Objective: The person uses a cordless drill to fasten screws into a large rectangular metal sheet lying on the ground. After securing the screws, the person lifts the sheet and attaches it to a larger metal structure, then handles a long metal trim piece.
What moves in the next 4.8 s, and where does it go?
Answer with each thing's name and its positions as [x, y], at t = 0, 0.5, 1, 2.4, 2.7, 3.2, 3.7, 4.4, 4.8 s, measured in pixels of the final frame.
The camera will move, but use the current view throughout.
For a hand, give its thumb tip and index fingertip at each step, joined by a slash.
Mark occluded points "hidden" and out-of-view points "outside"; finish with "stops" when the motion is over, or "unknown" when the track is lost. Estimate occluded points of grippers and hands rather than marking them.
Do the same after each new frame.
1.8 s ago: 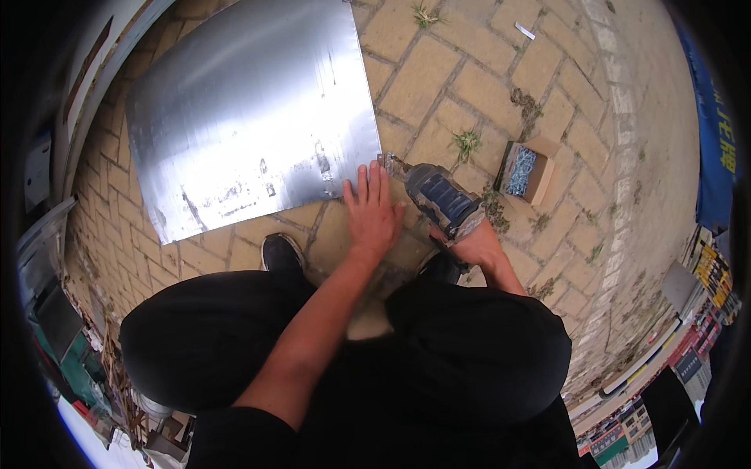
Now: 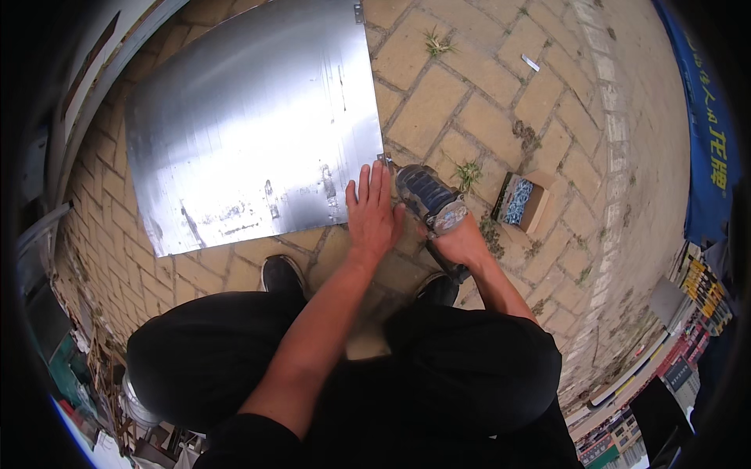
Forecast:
cordless drill: [432, 202] [427, 198] [419, 192] [410, 202] stops
left hand: [394, 210]/[384, 169] [397, 209]/[386, 169] [387, 192]/[385, 171] [382, 181]/[376, 161] [381, 181]/[369, 169] stops
right hand: [417, 227]/[419, 205] [418, 219]/[420, 204] [420, 214]/[428, 198] [420, 217]/[430, 199] [430, 215]/[433, 198] [420, 222]/[435, 197] stops

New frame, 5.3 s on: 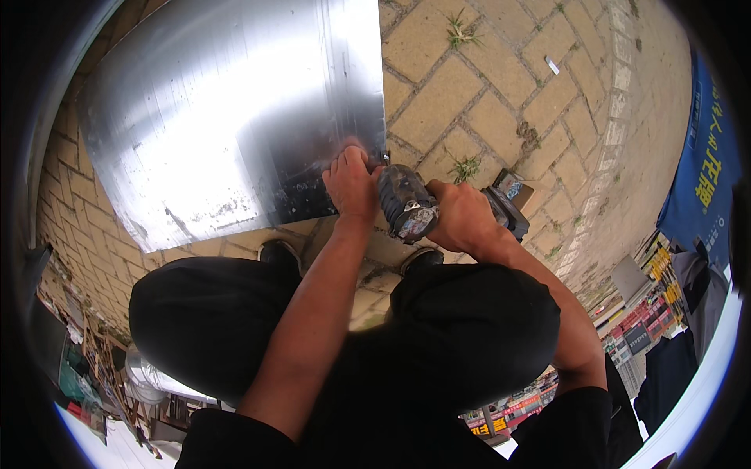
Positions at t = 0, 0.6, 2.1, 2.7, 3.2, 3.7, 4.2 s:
cordless drill: [411, 204] [412, 204] [429, 180] [480, 236] [492, 251] stops
screwdriver bit: hidden hidden hidden [412, 153] [461, 171] [492, 207] [491, 216]
left hand: [379, 168]/[363, 159] [380, 168]/[364, 159] [379, 169]/[363, 160] [359, 156]/[353, 147] [445, 169]/[447, 163] [481, 201]/[486, 193] [486, 213]/[489, 193]
right hand: [426, 226]/[434, 200] [424, 223]/[433, 197] [447, 197]/[444, 176] [461, 256]/[457, 230] [475, 265]/[468, 241] [480, 269]/[468, 242] [483, 273]/[466, 239]

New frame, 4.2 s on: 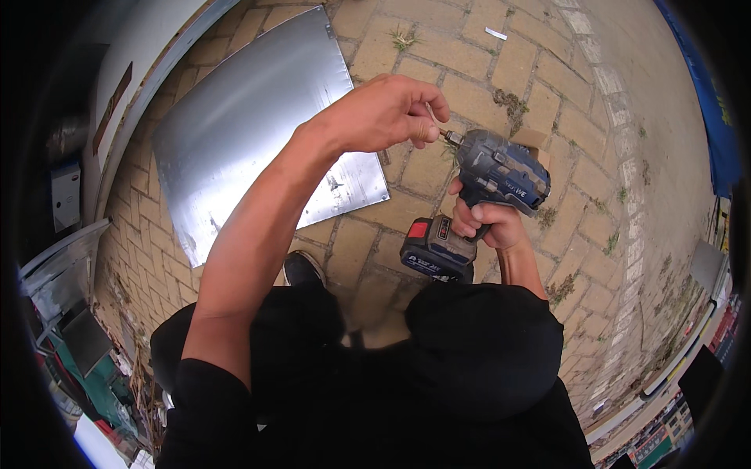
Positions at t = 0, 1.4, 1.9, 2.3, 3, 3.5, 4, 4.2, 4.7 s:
cordless drill: [487, 190] [469, 188] [470, 189] [485, 186] [476, 188] [459, 182] [437, 177] [433, 179] [431, 177]
screwdriver bit: [444, 132] [425, 134] [429, 135] [449, 131] [434, 139] [413, 140] [392, 152] [391, 152] hidden
small silver screw: hidden [408, 125] [417, 129] [433, 118] [419, 130] [397, 134] hidden hidden hidden
left hand: [436, 129]/[438, 117] [399, 118]/[407, 115] [412, 123]/[409, 112] [388, 128]/[385, 117] [369, 156]/[366, 151] [396, 198]/[381, 167] [411, 193]/[389, 161] stops
right hand: [478, 212]/[453, 187] [452, 206]/[435, 188] [453, 207]/[436, 189] [484, 207]/[456, 188] [473, 207]/[447, 192] [449, 202]/[432, 189] [422, 203]/[414, 191] [420, 202]/[413, 192] [415, 200]/[409, 190]

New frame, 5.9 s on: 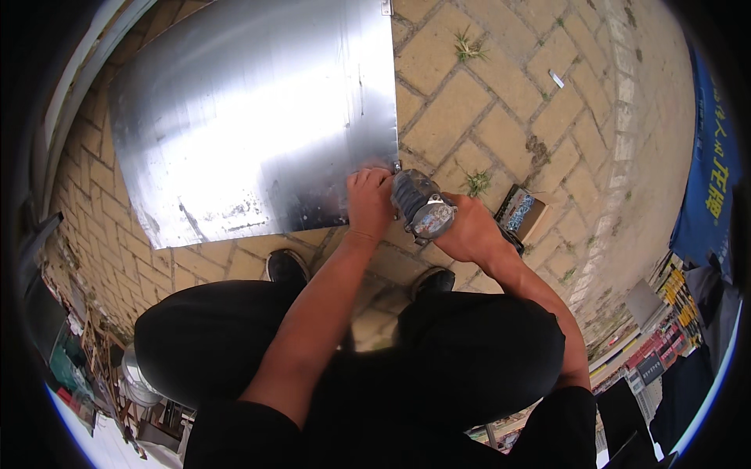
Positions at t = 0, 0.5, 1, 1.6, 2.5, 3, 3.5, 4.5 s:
cordless drill: [424, 206] [424, 212] [424, 214] [423, 214] [449, 217] [448, 216] [450, 215] [448, 200]
small metal hinge: [397, 166] [397, 172] [398, 175] [400, 174] [381, 162] stops
left hand: [388, 192]/[395, 177] [393, 185]/[379, 186] [394, 184]/[380, 191] [397, 182]/[383, 189] [451, 212]/[451, 199] [449, 214]/[447, 200] [446, 213]/[447, 199] [445, 197]/[446, 184]

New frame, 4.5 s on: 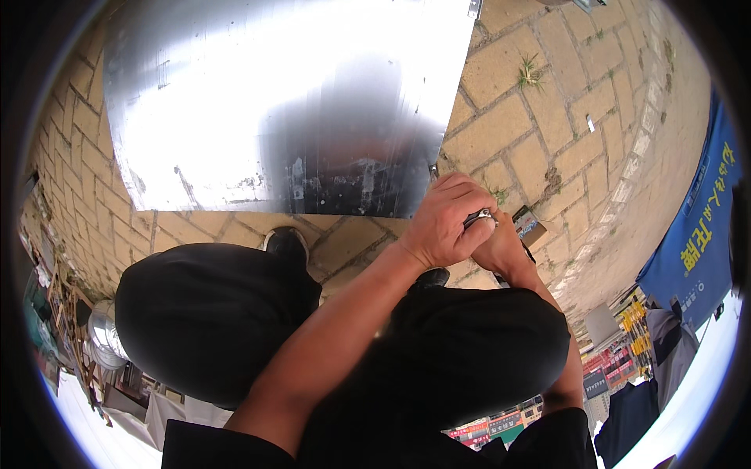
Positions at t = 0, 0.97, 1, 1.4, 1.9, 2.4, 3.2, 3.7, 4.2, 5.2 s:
cordless drill: [479, 218] [464, 222] [464, 221] [465, 220] [462, 219] [462, 215] [488, 252] [536, 283] [559, 342] [595, 207]
screwdriver bit: hidden hidden hidden hidden hidden hidden hidden hidden [585, 370] [640, 196]
left hand: [486, 223]/[488, 209] [427, 177]/[426, 167] [428, 177]/[426, 167] [432, 184]/[426, 171] [424, 174]/[413, 177] [426, 175]/[413, 177] [422, 169]/[419, 167] [421, 161]/[431, 150] [510, 228]/[520, 230] [172, 129]/[157, 105]
right hand: [458, 229]/[462, 219] [459, 225]/[465, 204] [459, 225]/[465, 204] [461, 226]/[466, 206] [457, 230]/[470, 213] [457, 230]/[469, 210] [458, 230]/[461, 212] [460, 225]/[463, 216] [495, 283]/[500, 262] [572, 165]/[578, 158]

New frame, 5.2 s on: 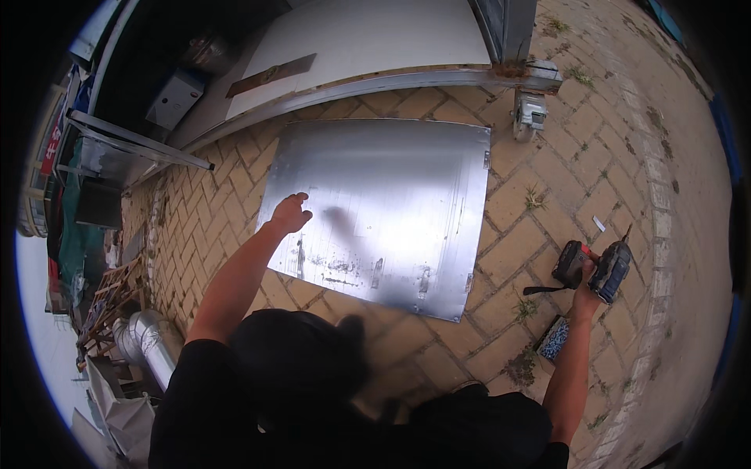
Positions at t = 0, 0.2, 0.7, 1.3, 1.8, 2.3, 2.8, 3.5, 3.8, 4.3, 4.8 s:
cordless drill: [601, 270] [602, 268] [600, 268] [588, 261] stops
large rectangular metal sheet: [378, 211] [378, 211] [378, 211] [378, 211] [378, 211] [399, 212] [385, 226] [401, 189] [365, 52] [341, 35] [336, 22]
rusty flat metal strip: [271, 75] [271, 75] [271, 75] [290, 68] [290, 80] [298, 79] stops
small metal hinge: [469, 283] [469, 283] [469, 283] [469, 283] [469, 283] [488, 294] [503, 303] [538, 234] [573, 126] [475, 4] [498, 10]
left hand: [309, 216]/[305, 197] [364, 195]/[364, 178] [321, 125]/[316, 117] [324, 89]/[319, 75] [289, 134]/[290, 118] [287, 214]/[282, 218] [263, 217]/[267, 225] [235, 237]/[247, 233] [169, 106]/[179, 96] [177, 87]/[187, 77] [184, 84]/[192, 78]
right hand: [588, 259]/[595, 254] [594, 261]/[604, 253] [587, 286]/[599, 279] [544, 306]/[552, 296] [475, 298]/[486, 290] [469, 269]/[486, 263] [494, 247]/[496, 265] [585, 283]/[574, 285] [644, 100]/[632, 97] outside/[550, 5] outside/[536, 1]

